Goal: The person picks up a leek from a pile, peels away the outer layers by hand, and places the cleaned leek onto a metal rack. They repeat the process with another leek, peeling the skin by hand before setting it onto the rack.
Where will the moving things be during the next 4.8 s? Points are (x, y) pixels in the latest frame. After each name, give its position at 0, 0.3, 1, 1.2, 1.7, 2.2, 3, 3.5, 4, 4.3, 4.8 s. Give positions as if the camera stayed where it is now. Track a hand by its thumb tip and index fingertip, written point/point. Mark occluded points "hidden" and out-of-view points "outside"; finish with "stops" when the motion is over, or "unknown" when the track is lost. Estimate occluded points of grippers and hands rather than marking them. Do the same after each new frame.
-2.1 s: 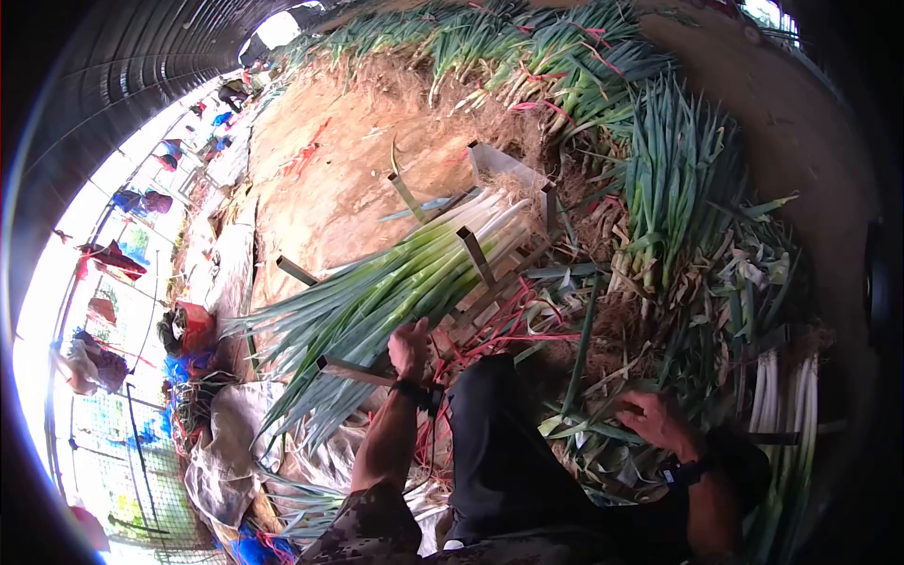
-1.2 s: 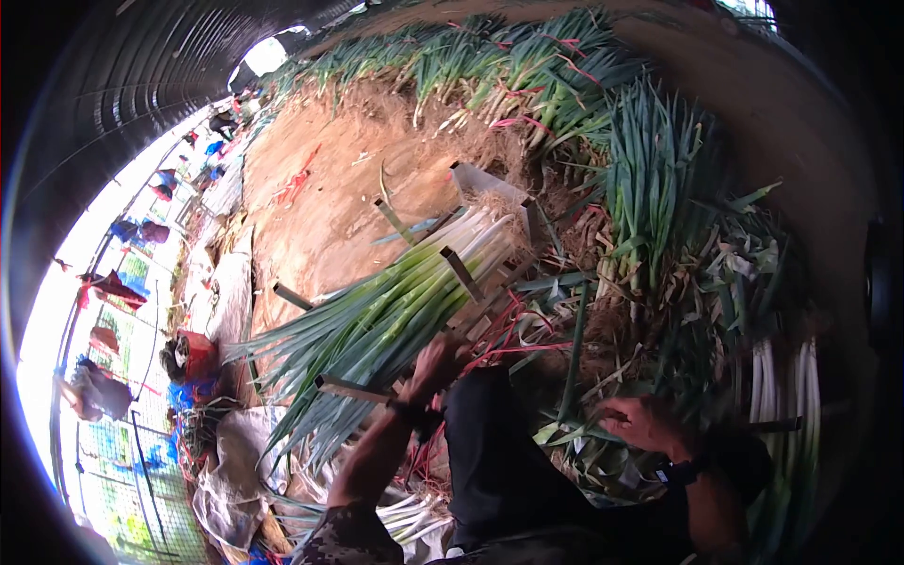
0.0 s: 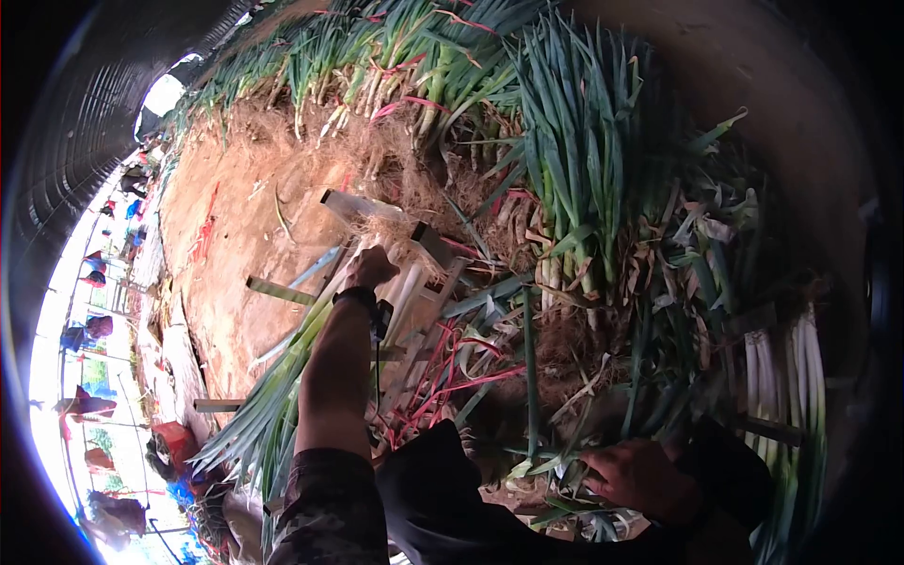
large leek with green leaves: hidden hidden (579, 205) (586, 218) (584, 201) (659, 361) (787, 352) (704, 338) (760, 338) (770, 337) (661, 360)
left hand: (398, 266)/(381, 259) (409, 240)/(397, 240) (597, 277)/(593, 269) (604, 259)/(582, 254) (605, 240)/(606, 231) (648, 469)/(652, 403) (595, 393)/(581, 377) (690, 402)/(693, 362) (592, 420)/(584, 415) (626, 406)/(626, 379) (676, 406)/(678, 370)
right hand: (583, 487)/(589, 462) (579, 478)/(581, 456) (604, 483)/(607, 459) (624, 495)/(620, 467) (624, 496)/(626, 476) (724, 471)/(742, 390) (816, 361)/(790, 338) (738, 413)/(734, 339) (752, 402)/(751, 366) (778, 387)/(764, 359) (677, 417)/(655, 398)

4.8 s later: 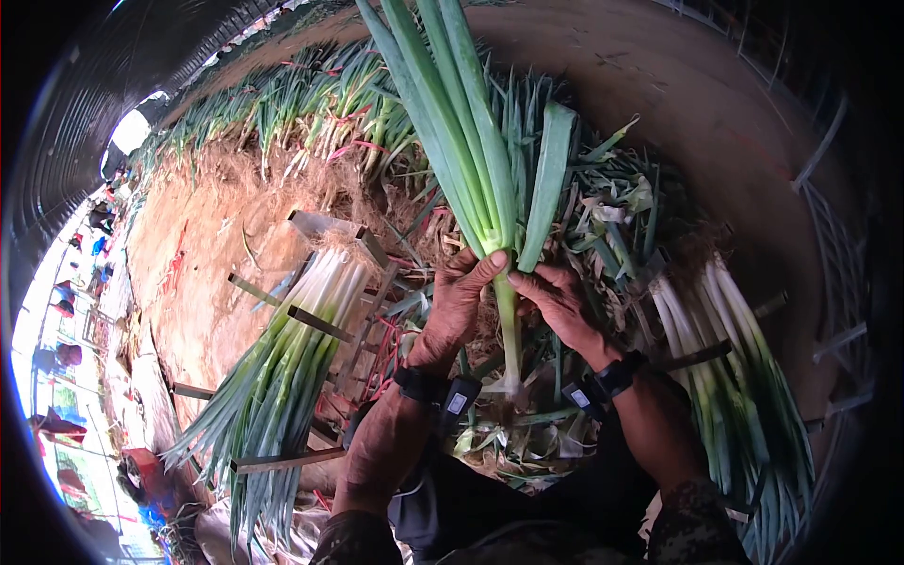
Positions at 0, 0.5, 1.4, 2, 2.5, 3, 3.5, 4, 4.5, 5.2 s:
large leek with green leaves: (499, 247) (487, 260) (319, 235) (290, 271) (330, 287) (325, 299) (293, 311) (298, 308) (288, 323) (282, 289)
outer leek leaf with white sheath: hidden hidden (524, 318) (531, 350) (627, 419) (650, 454) (595, 402) (554, 448) stops
left hand: (500, 255)/(505, 244) (501, 260)/(492, 246) (311, 243)/(328, 238) (286, 265)/(313, 267) (299, 269)/(317, 267) (294, 277)/(315, 276) (243, 298)/(260, 290) (249, 297)/(265, 289) (246, 314)/(262, 307) (234, 289)/(253, 262)
right hand: (516, 275)/(506, 277) (511, 290)/(501, 287) (524, 375)/(523, 367) (523, 432)/(525, 425) (593, 496)/(595, 506) (627, 525)/(631, 536) (587, 465)/(594, 421) (490, 403)/(496, 370) (606, 453)/(604, 442) (460, 414)/(458, 363)

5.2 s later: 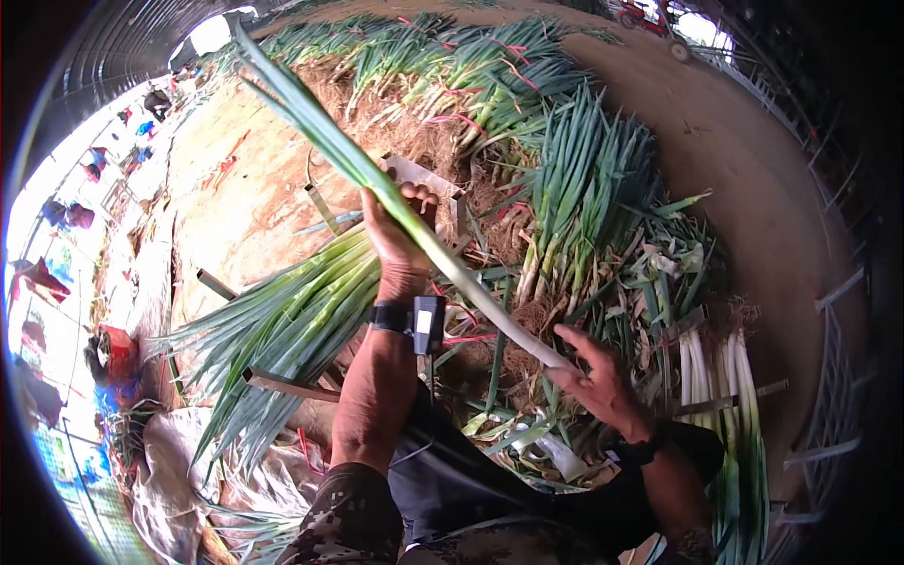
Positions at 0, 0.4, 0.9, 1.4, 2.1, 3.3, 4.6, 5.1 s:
large leek with green leaves: (400, 209) (480, 210) (551, 279) (419, 231) (415, 218) (439, 216) (429, 231) (424, 232)
left hand: (365, 186)/(395, 169) (466, 187)/(477, 182) (570, 265)/(567, 271) (386, 188)/(398, 183) (386, 195)/(392, 204) (425, 208)/(414, 195) (418, 207)/(409, 212) (386, 192)/(393, 209)
right hand: (552, 374)/(563, 328) (531, 385)/(543, 329) (532, 337)/(537, 306) (578, 380)/(587, 338) (575, 408)/(577, 382) (598, 347)/(600, 338) (600, 343)/(596, 335) (588, 345)/(592, 339)

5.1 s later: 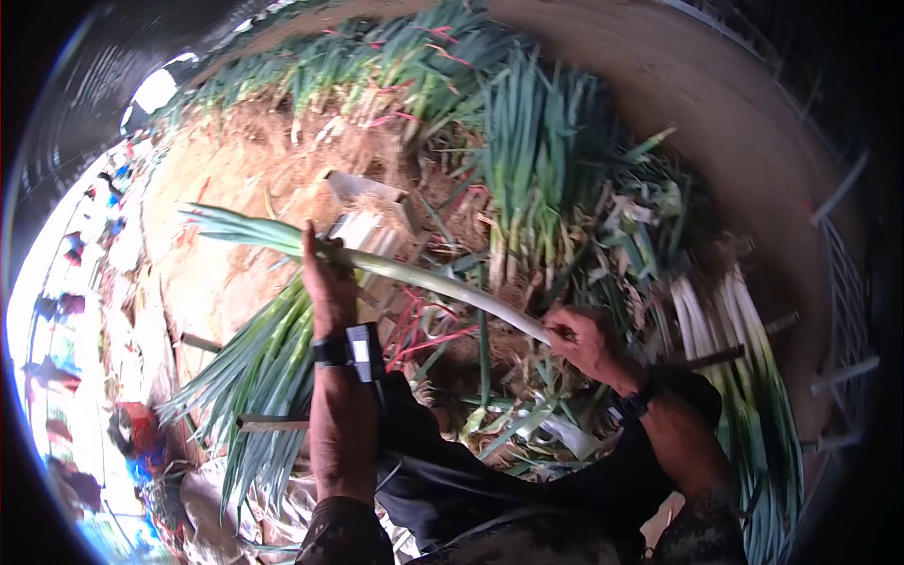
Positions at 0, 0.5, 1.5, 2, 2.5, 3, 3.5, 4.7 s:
large leek with green leaves: (346, 257) (306, 262) (338, 280) (321, 284) (326, 272) (378, 252) (390, 225) (267, 270)
left hand: (306, 225)/(320, 238) (281, 246)/(296, 245) (274, 251)/(301, 248) (256, 262)/(296, 225) (263, 253)/(318, 226) (315, 234)/(398, 215) (373, 261)/(376, 263) (274, 275)/(271, 265)
right hand: (551, 332)/(554, 325) (568, 312)/(571, 308) (544, 345)/(543, 338) (561, 321)/(559, 326) (514, 391)/(506, 339) (504, 380)/(506, 376) (520, 345)/(535, 339) (500, 340)/(492, 319)

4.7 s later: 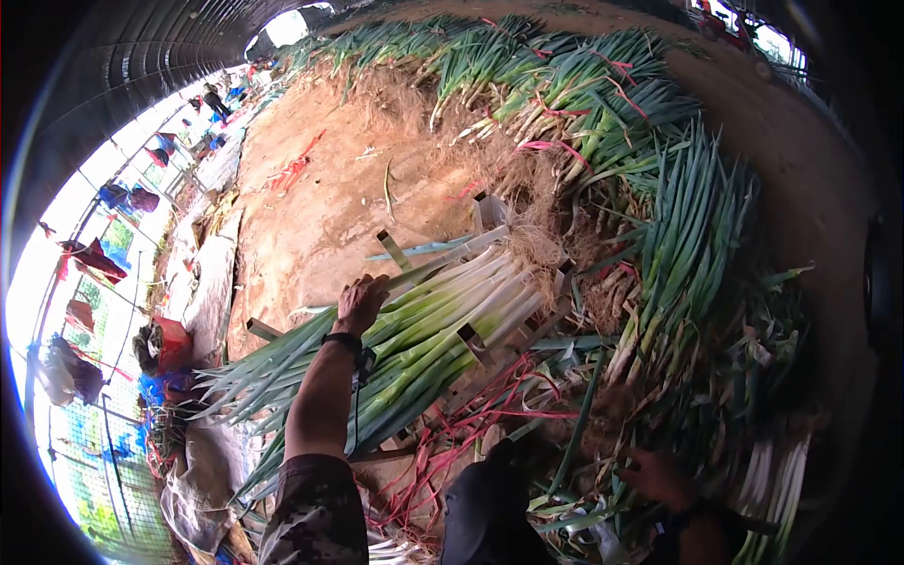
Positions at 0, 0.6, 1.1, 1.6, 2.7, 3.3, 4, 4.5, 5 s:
large leek with green leaves: (379, 287) (389, 298) (391, 303) (396, 303) (485, 299) hidden hidden hidden hidden
leek with green leaves and dry skin: hidden hidden hidden hidden (646, 311) (646, 311) (703, 300) (761, 385) (836, 425)
left hand: (386, 297)/(386, 283) (398, 303)/(391, 297) (404, 301)/(398, 304) (403, 297)/(402, 297) (548, 298)/(543, 311) (624, 345)/(627, 348) (673, 358)/(670, 361) (684, 438)/(683, 424) (622, 399)/(612, 384)
right hand: (619, 476)/(619, 449) (610, 458)/(610, 440) (603, 465)/(608, 456) (593, 464)/(597, 457) (617, 487)/(621, 477) (635, 531)/(640, 510) (661, 486)/(669, 474) (708, 449)/(700, 449) (779, 520)/(772, 514)

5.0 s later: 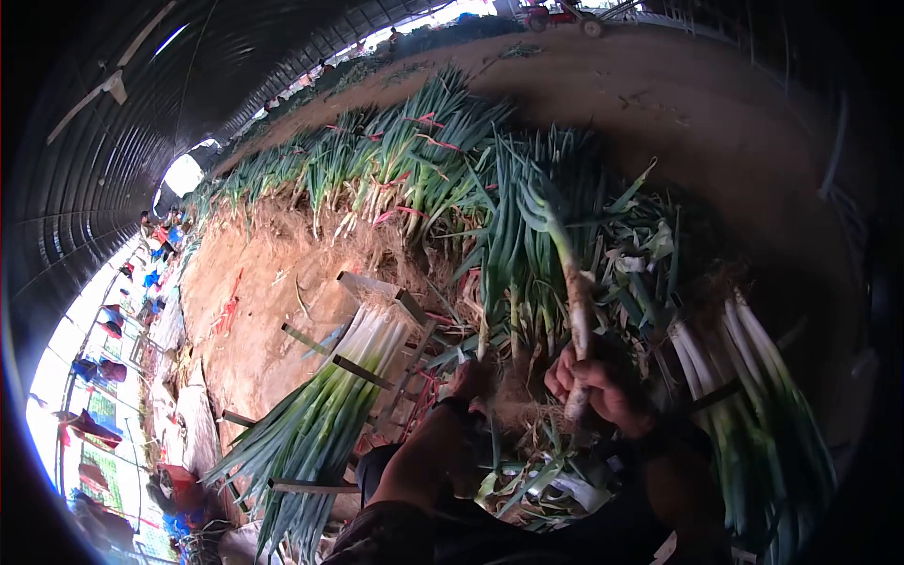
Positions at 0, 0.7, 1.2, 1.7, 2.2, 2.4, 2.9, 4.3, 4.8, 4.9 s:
leek with green leaves and dry skin: (568, 257) (491, 316) (449, 307) (500, 297) (503, 306) (470, 323) (462, 326) (416, 330) (338, 327) (335, 327)
left hand: (491, 364)/(482, 358) (434, 351)/(453, 344) (452, 323)/(453, 308) (503, 352)/(507, 336) (496, 345)/(505, 343) (479, 331)/(484, 321) (467, 337)/(482, 335) (408, 335)/(419, 333) (324, 327)/(341, 322) (321, 328)/(336, 323)
right hand: (574, 368)/(570, 368) (492, 443)/(501, 438) (507, 461)/(519, 443) (510, 327)/(512, 335) (512, 334)/(506, 333) (495, 351)/(492, 354) (493, 351)/(482, 355) (470, 409)/(465, 405) (573, 498)/(577, 491) (530, 469)/(537, 463)

